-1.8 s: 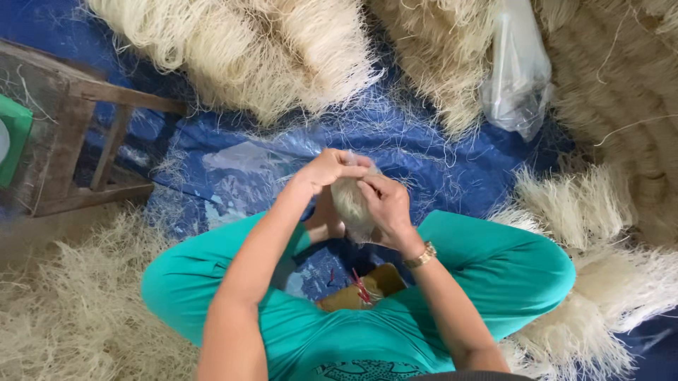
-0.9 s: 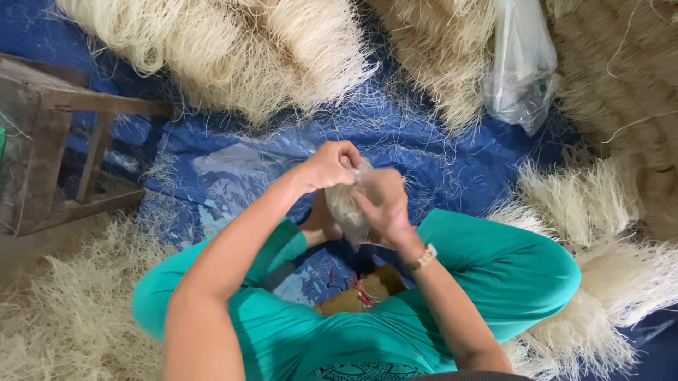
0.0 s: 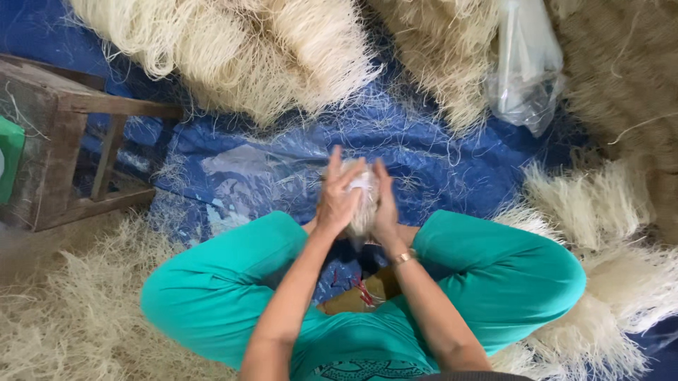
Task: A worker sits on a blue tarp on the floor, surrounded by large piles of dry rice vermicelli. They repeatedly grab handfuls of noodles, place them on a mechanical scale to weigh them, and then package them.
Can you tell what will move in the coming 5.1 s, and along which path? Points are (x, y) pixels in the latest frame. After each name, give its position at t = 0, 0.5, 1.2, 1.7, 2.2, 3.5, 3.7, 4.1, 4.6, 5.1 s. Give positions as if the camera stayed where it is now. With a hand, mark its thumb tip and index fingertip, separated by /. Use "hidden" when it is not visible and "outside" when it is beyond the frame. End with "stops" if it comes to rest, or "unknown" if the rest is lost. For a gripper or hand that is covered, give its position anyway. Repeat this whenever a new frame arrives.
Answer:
clear bag filled with vermicelli: (361, 203) (360, 199) (359, 207) (352, 199) (363, 203) (354, 141) (353, 149) (341, 161) (347, 156) (353, 154)
left hand: (356, 185)/(362, 163) (366, 185)/(370, 163) (356, 182)/(355, 159) (348, 191)/(339, 200) (366, 187)/(364, 183) (341, 161)/(329, 170) (339, 169)/(334, 172) (353, 132)/(360, 125) (319, 174)/(327, 154) (356, 153)/(362, 154)
right hand: (395, 177)/(387, 158) (386, 185)/(379, 169) (355, 170)/(355, 171) (357, 161)/(371, 177) (379, 178)/(381, 181) (373, 144)/(382, 156) (375, 148)/(381, 160) (351, 150)/(341, 137) (359, 139)/(355, 138) (369, 139)/(364, 137)

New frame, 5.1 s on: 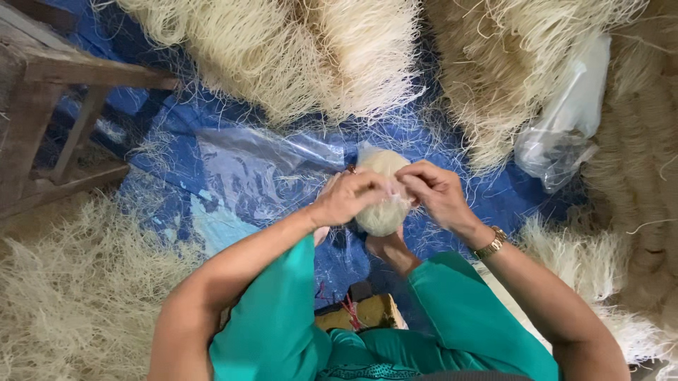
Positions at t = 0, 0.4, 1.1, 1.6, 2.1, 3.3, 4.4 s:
left hand: (385, 193)/(391, 195) (375, 183)/(372, 184) (376, 185)/(376, 186) (375, 197)/(375, 187) (390, 199)/(377, 191) (368, 192)/(362, 197) (360, 196)/(355, 194)
right hand: (403, 180)/(397, 176) (381, 187)/(373, 177) (382, 175)/(383, 174) (383, 191)/(378, 190) (383, 179)/(385, 187) (394, 187)/(390, 188) (404, 200)/(398, 196)

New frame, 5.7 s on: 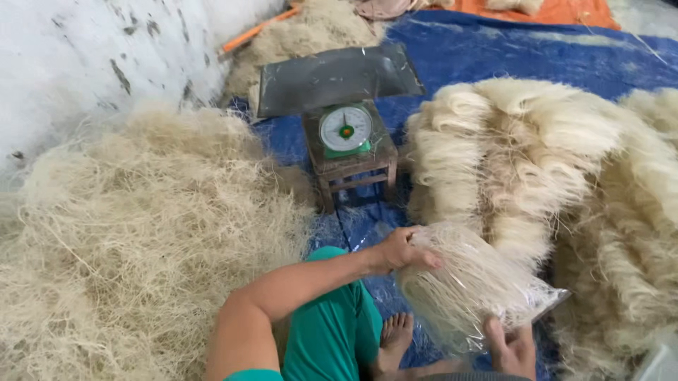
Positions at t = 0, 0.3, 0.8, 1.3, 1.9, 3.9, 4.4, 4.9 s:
clear bag filled with vermicelli: (475, 286) (374, 65) (336, 71) (333, 72) (333, 72) hidden hidden hidden
left hand: (435, 261)/(438, 240) (339, 68)/(334, 72) (309, 50)/(270, 74) (278, 48)/(274, 77) (256, 69)/(253, 77) (425, 69)/(420, 68) (412, 179)/(417, 180) (461, 316)/(472, 311)
right hand: (489, 322)/(501, 303) (497, 338)/(515, 317) (470, 351)/(482, 329) (399, 357)/(406, 340) (382, 332)/(391, 322) outside outside outside

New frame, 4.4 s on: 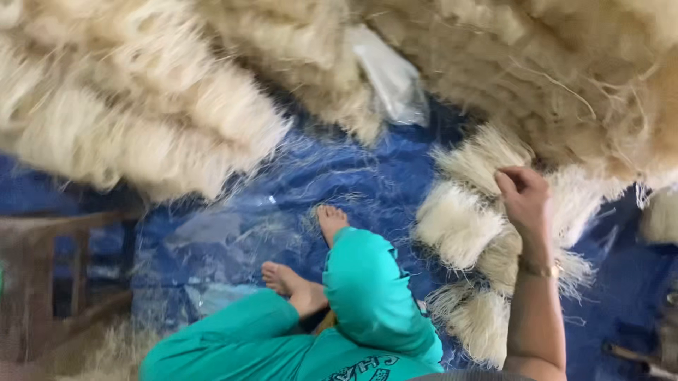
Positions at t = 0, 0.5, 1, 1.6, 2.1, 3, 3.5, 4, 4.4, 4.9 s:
empty clear plastic bag: (405, 104) (408, 102) (399, 94) (304, 229) (266, 240) (230, 247) (237, 234) stops
bundle of dry vermicelli: (458, 224) (458, 224) (458, 224) (458, 224) (458, 224) (458, 224) (458, 224) (458, 224) (460, 220) (420, 232)
left hand: (47, 274)/(51, 266) (285, 223)/(285, 206) (349, 195)/(321, 129) (273, 256)/(269, 207) (263, 202)/(249, 207) (224, 262)/(218, 266) (301, 228)/(288, 218) (431, 231)/(413, 206) (461, 227)/(440, 212) (412, 223)/(384, 211)
right hand: (494, 173)/(493, 181) (415, 114)/(415, 92) (403, 109)/(392, 112) (302, 198)/(297, 194) (251, 222)/(246, 190) (264, 236)/(264, 241) (463, 178)/(459, 170) (473, 241)/(497, 240) (481, 224)/(492, 227) (437, 241)/(460, 247)

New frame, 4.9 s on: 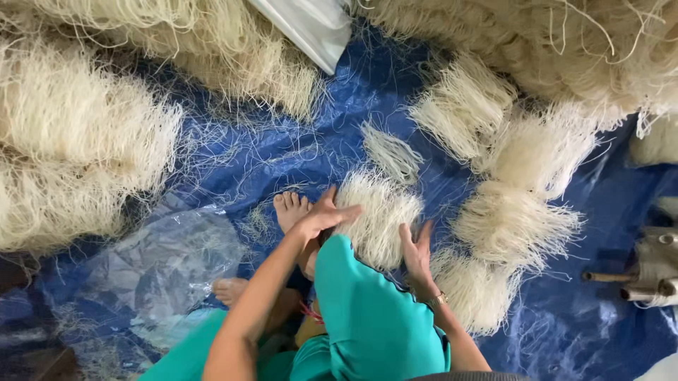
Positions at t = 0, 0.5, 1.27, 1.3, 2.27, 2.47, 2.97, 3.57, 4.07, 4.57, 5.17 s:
empty clear plastic bag: (164, 265) (164, 265) (164, 265) (164, 265) (164, 265) (164, 265) (164, 265) (164, 265) (164, 265) (168, 248) (152, 263)
bundle of dry vermicelli: (377, 217) (370, 213) (379, 214) (379, 214) (322, 189) (286, 209) (266, 251) (257, 257) (257, 258) (263, 261) (257, 243)
left hand: (365, 214)/(334, 193) (390, 275)/(407, 245) (383, 233)/(375, 202) (373, 221)/(352, 181) (351, 226)/(288, 184) (317, 219)/(265, 199) (300, 238)/(244, 231) (264, 266)/(259, 248) (226, 229)/(203, 236) (213, 207)/(216, 210) (230, 208)/(208, 205)
right hand: (399, 225)/(428, 219) (386, 169)/(373, 165) (421, 205)/(427, 190) (421, 210)/(431, 200) (339, 231)/(338, 167) (315, 231)/(272, 151) (284, 281)/(260, 208) (275, 266)/(242, 223) (277, 267)/(244, 227) (277, 270)/(248, 228) (275, 275)/(258, 220)

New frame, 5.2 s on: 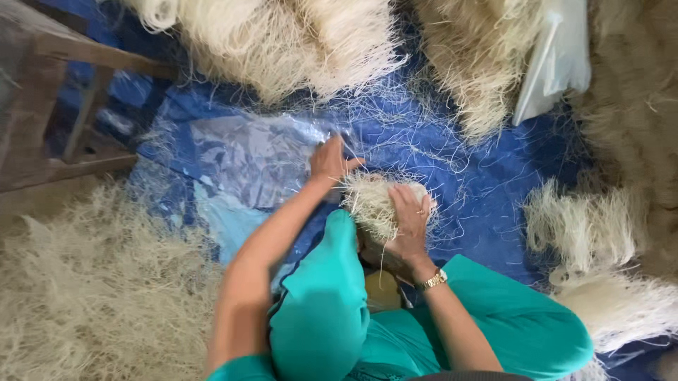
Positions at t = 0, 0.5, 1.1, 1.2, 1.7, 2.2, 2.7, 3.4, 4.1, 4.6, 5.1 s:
empty clear plastic bag: (273, 157) (265, 159) (267, 155) (267, 155) (266, 156) (274, 153) (267, 150) (280, 150) (271, 143) stops
bundle of dry vermicelli: (381, 207) (376, 198) (378, 199) (377, 198) (373, 198) (371, 197) (369, 194) (366, 199) (358, 187) (368, 180) (365, 184)
left hand: (361, 164)/(343, 148) (343, 160)/(324, 153) (336, 144)/(332, 140) (338, 148)/(334, 144) (323, 163)/(319, 158) (341, 179)/(344, 179) (325, 149)/(326, 145) (327, 184)/(338, 176) (316, 159)/(335, 139) (321, 166)/(335, 132) (343, 181)/(354, 142)
right hand: (364, 241)/(389, 191) (363, 239)/(385, 185) (363, 231)/(385, 183) (361, 232)/(385, 182) (362, 232)/(384, 182) (358, 233)/(382, 181) (359, 231)/(377, 178) (358, 230)/(374, 178) (354, 217)/(340, 170) (353, 176)/(340, 142) (348, 156)/(355, 162)

